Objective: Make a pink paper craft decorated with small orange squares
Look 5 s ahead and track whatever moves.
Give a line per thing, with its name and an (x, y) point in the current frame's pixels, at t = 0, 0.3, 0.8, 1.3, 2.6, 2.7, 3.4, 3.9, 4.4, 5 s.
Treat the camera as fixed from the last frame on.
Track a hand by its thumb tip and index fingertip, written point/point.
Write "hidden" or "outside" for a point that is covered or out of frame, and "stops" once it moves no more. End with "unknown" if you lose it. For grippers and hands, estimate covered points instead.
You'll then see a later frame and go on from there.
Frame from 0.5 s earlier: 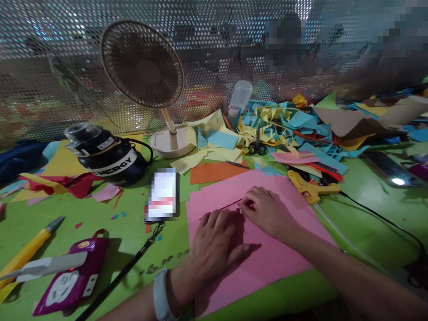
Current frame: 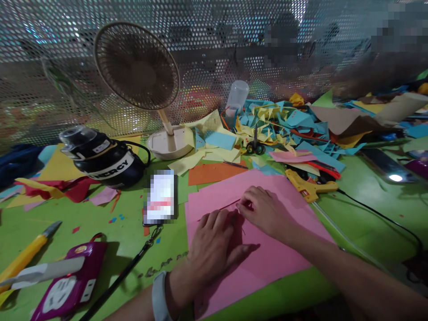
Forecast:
left hand: (256, 249)/(242, 218) (256, 251)/(242, 218) (257, 251)/(241, 222) (257, 253)/(239, 221) (239, 220)/(230, 236) (239, 221)/(228, 240) (215, 212)/(223, 210) (213, 214)/(224, 210) (223, 234)/(231, 229) (240, 248)/(238, 218)
right hand: (241, 204)/(243, 209) (239, 205)/(242, 205) (244, 207)/(242, 203) (247, 214)/(250, 211) (239, 216)/(254, 209) (240, 216)/(254, 208) (246, 231)/(253, 231) (232, 217)/(234, 219) (235, 215)/(235, 214) (244, 203)/(239, 199)

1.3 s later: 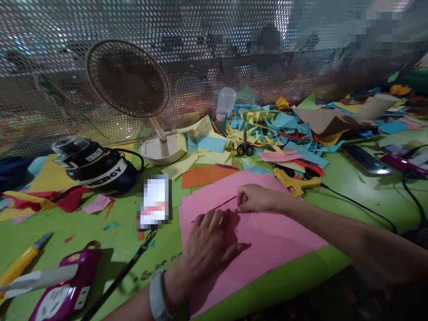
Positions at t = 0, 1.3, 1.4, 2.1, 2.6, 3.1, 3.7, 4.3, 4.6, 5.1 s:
left hand: (248, 248)/(231, 220) (232, 218)/(222, 234) (231, 219)/(220, 238) (208, 212)/(216, 210) (206, 214)/(217, 210) (216, 233)/(223, 228) (233, 245)/(230, 217) (230, 239)/(227, 216) (228, 238)/(227, 214) (226, 232)/(227, 212)
right hand: (239, 213)/(241, 210) (231, 215)/(245, 207) (232, 215)/(245, 206) (238, 228)/(245, 228) (224, 216)/(227, 218) (227, 214)/(228, 213) (235, 202)/(231, 199) (236, 210)/(230, 204) stops

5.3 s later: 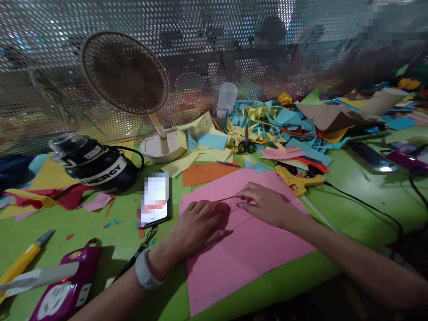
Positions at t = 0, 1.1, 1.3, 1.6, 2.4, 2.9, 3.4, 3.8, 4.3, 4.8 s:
folded pink paper craft: (231, 210) (229, 209) (232, 208) (231, 209) (232, 208) (236, 200) (228, 200) (225, 193) (227, 187) (228, 188)
left hand: (228, 232)/(229, 213) (220, 211)/(209, 231) (232, 212)/(223, 232) (227, 216)/(220, 233) (217, 198)/(215, 199) (235, 203)/(229, 193) (227, 198)/(232, 203) (223, 192)/(225, 188) (224, 191)/(225, 183) (224, 189)/(225, 183)
right hand: (239, 203)/(235, 200) (237, 213)/(241, 215) (238, 212)/(243, 216) (235, 212)/(243, 217) (240, 208)/(244, 205) (239, 203)/(243, 202) (232, 197)/(240, 200) (231, 191)/(238, 195) (233, 184)/(238, 178) (229, 187)/(238, 194)

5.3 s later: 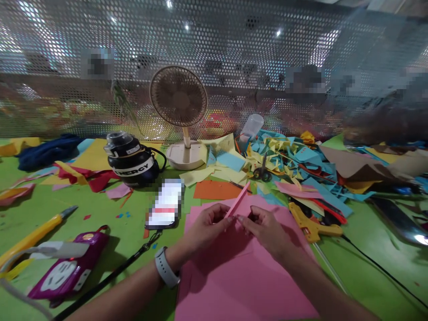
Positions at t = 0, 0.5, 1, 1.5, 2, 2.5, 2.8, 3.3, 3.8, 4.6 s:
folded pink paper craft: (236, 215) (235, 218) (232, 218) (231, 221) (231, 225) (233, 231) (235, 230) (238, 228) (234, 227) (235, 231)
left hand: (238, 217)/(237, 217) (239, 220)/(235, 221) (235, 214)/(229, 216) (236, 219)/(228, 223) (237, 221)/(228, 225) (237, 220)/(226, 229) (238, 218)/(233, 217) (241, 223)/(237, 213) (241, 222)/(233, 215) (242, 226)/(233, 218)
right hand: (236, 216)/(248, 225) (239, 210)/(251, 231) (242, 221)/(236, 219) (240, 225)/(234, 222) (241, 224)/(234, 223) (242, 229)/(239, 228) (242, 220)/(241, 223) (242, 214)/(241, 218) (240, 215)/(240, 209) (236, 216)/(243, 223)

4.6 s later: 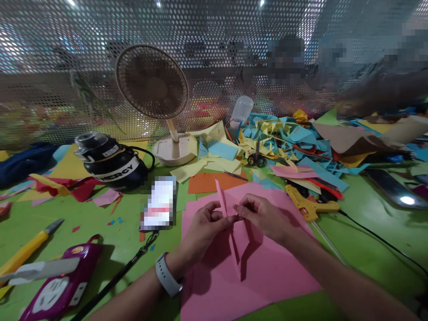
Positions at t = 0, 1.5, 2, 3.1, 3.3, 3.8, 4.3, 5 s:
folded pink paper craft: (233, 223) (232, 224) (234, 219) (226, 210) (226, 211) (225, 209) (227, 212) (226, 214)
left hand: (239, 217)/(230, 209) (237, 220)/(230, 207) (237, 219)/(229, 205) (226, 206)/(219, 198) (227, 208)/(220, 196) (226, 206)/(217, 197) (227, 209)/(223, 200) (232, 211)/(223, 204)
right hand: (232, 207)/(240, 213) (235, 207)/(241, 215) (238, 200)/(245, 212) (234, 213)/(228, 208) (236, 216)/(230, 213) (235, 213)/(230, 206) (239, 218)/(233, 214) (238, 219)/(232, 218)

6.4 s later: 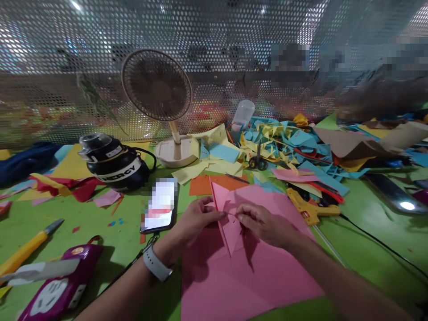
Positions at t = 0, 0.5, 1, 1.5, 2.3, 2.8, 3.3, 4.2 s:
folded pink paper craft: (228, 216) (229, 215) (232, 208) (240, 229) (257, 210) (238, 210) (230, 206) (231, 203)
left hand: (230, 214)/(221, 206) (226, 210)/(224, 202) (231, 219)/(229, 211) (224, 228)/(230, 227) (219, 179)/(219, 178) (242, 206)/(232, 221) unknown
right hand: (235, 215)/(237, 224) (237, 213)/(240, 222) (253, 193)/(251, 199) (252, 243)/(254, 247) (267, 224)/(279, 230) (241, 220)/(244, 221) (245, 225)/(233, 214) (241, 215)/(240, 219)

